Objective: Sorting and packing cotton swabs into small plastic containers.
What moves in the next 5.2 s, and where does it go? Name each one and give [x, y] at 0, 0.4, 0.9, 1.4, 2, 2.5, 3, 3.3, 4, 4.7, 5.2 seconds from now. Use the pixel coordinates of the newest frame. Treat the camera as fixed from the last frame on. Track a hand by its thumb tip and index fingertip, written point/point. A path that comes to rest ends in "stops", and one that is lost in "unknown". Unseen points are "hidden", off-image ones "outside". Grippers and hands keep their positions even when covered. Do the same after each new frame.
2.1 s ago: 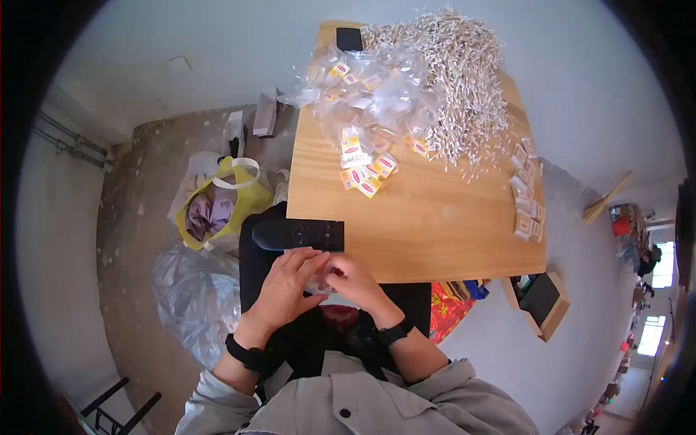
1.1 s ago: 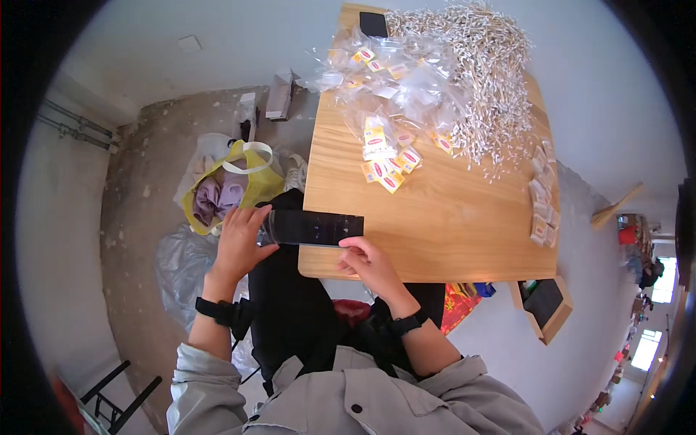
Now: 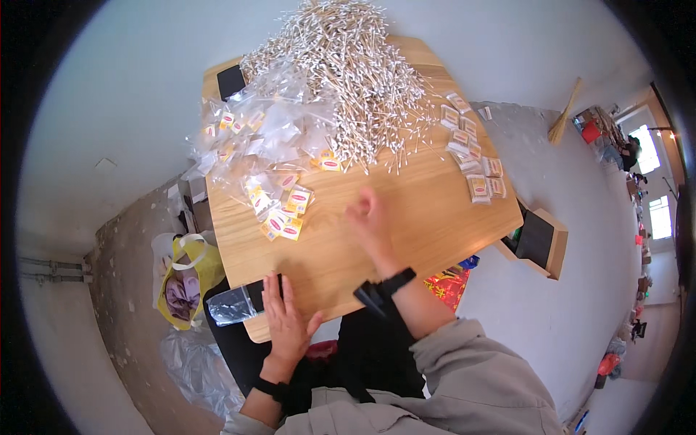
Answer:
bunch of cotton swabs: hidden hidden [370, 179] [331, 228] [326, 228] [342, 223] [343, 218] [343, 218] [343, 218] [340, 219] [339, 265]
left hand: [319, 313]/[284, 277] [326, 303]/[305, 273] unknown
right hand: [344, 210]/[360, 190] [347, 150]/[366, 124] [367, 184]/[372, 170] [339, 239]/[334, 223] [342, 243]/[341, 230] [362, 223]/[368, 202] [399, 241]/[409, 218] [405, 264]/[416, 236] [396, 249]/[406, 222] [358, 219]/[360, 205] [339, 229]/[341, 215]

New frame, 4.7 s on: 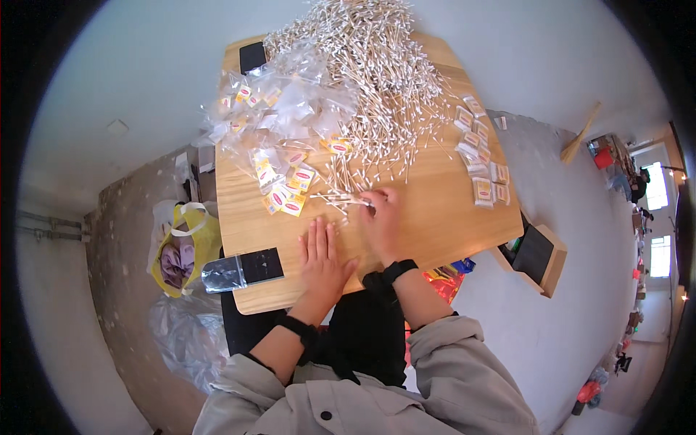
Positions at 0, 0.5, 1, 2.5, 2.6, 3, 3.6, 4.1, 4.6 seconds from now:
bunch of cotton swabs: [343, 201] [335, 245] [336, 250] [336, 246] [335, 246] [334, 247] stops
left hand: [355, 260]/[329, 224] [354, 283]/[332, 238] [356, 281]/[332, 237] [354, 283]/[330, 240] [354, 284]/[329, 241] [351, 285]/[331, 242] [356, 281]/[325, 233] [351, 282]/[325, 237] [349, 285]/[326, 240]
right hand: [360, 204]/[364, 191] [340, 212]/[344, 197] [365, 211]/[375, 199] [343, 236]/[342, 226] [343, 236]/[342, 227] [347, 213]/[346, 206] [354, 212]/[355, 202] [359, 213]/[363, 210] [343, 218]/[344, 214]

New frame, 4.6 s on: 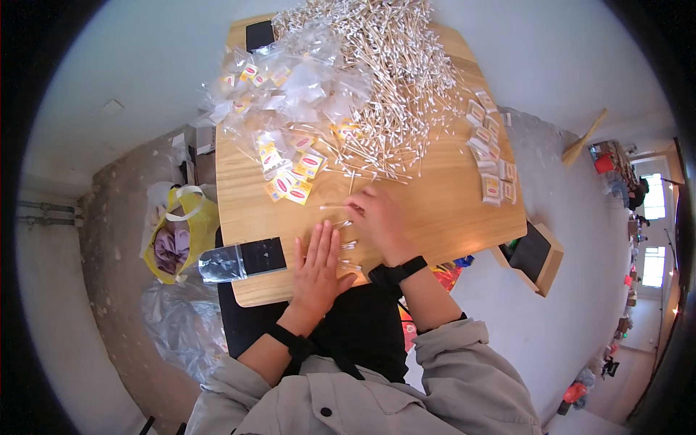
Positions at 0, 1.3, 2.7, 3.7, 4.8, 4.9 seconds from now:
bunch of cotton swabs: [340, 245] [341, 229] [339, 236] [331, 236] stops
left hand: [353, 278]/[333, 230] [359, 258]/[327, 208] [350, 272]/[326, 220] [344, 268]/[316, 220] [348, 269]/[319, 221] unknown
right hand: [350, 208]/[352, 204] [350, 220]/[353, 215] [359, 222]/[360, 212] [354, 231]/[356, 221] [344, 254]/[349, 248] [344, 256]/[349, 251]

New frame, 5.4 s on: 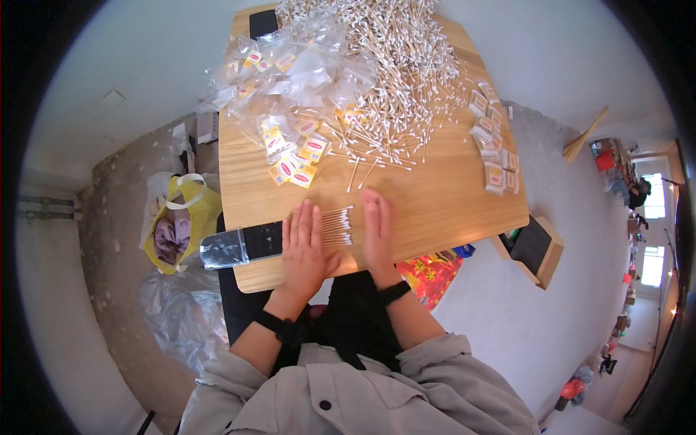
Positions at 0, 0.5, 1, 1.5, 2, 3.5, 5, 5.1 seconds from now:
bunch of cotton swabs: [333, 226] [327, 229] [303, 231] [291, 235] stops
left hand: [340, 255]/[316, 207] [338, 252]/[311, 210] [314, 250]/[290, 213] [313, 263]/[274, 217] [314, 258]/[277, 215] [292, 256]/[268, 221] [304, 255]/[275, 218] [303, 256]/[274, 218]
right hand: [367, 206]/[365, 194] [354, 203]/[343, 190] [320, 210]/[311, 198] [318, 208]/[316, 197] [312, 205]/[301, 191] [290, 206]/[285, 186] [307, 203]/[309, 183] [317, 207]/[315, 190]

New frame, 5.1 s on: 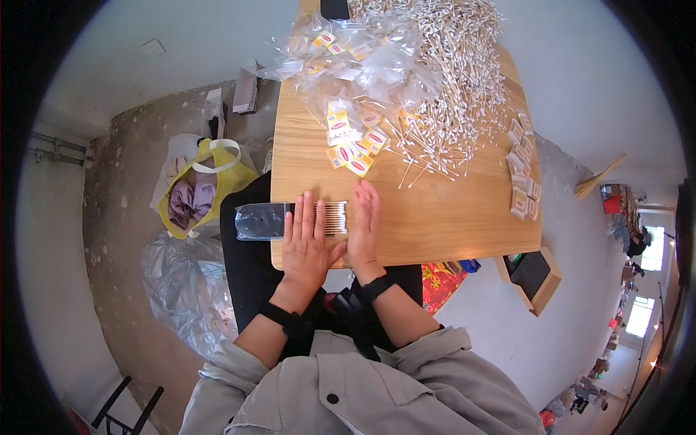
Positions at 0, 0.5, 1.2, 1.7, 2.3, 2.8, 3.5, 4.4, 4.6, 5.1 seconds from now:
bunch of cotton swabs: [329, 217] [328, 219] [315, 221] [311, 221] [322, 219] [321, 219] [319, 219] [318, 220] [314, 220] [305, 221]
yellow and white paper label: [360, 164] [360, 164] [360, 164] [360, 164] [359, 161] [371, 170] stops
left hand: [339, 242]/[318, 200] [342, 248]/[317, 202] [328, 250]/[292, 203] [307, 244]/[288, 204] [335, 252]/[315, 209] unknown
right hand: [366, 197]/[363, 181] [349, 197]/[356, 180] [337, 194]/[337, 169] [331, 194]/[334, 170] [333, 197]/[351, 164] [390, 196]/[411, 174] [372, 189]/[377, 172] [340, 194]/[339, 171] [338, 195]/[336, 172] [322, 195]/[322, 174]

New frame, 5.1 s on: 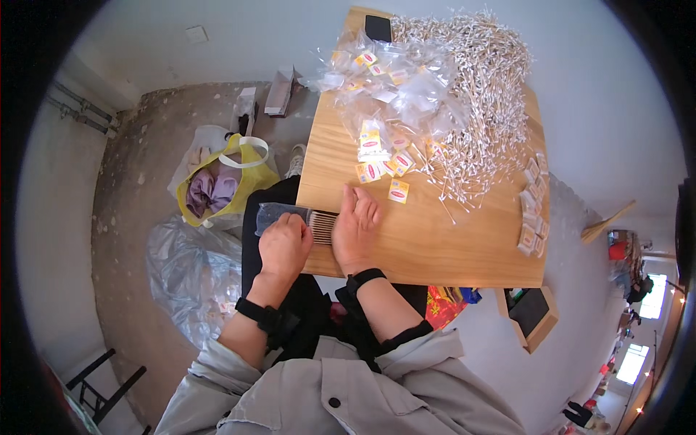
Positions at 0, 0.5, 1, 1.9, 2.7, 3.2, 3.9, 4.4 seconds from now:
bunch of cotton swabs: [324, 228] [312, 224] [305, 224] stops
yellow and white paper label: [398, 191] [398, 191] [398, 191] [398, 191] [373, 260] [356, 243] [332, 221] [314, 224]
left hand: [307, 229]/[299, 233] [309, 230]/[301, 231] [285, 206]/[285, 208] [284, 210]/[286, 211] [278, 209]/[283, 209] [283, 211]/[287, 210] stops
right hand: [345, 207]/[347, 186] [330, 205]/[332, 182] [331, 202]/[331, 180] [321, 219]/[333, 202] [378, 281]/[376, 256] [387, 252]/[382, 245] [343, 222]/[348, 214] [322, 222]/[332, 214]

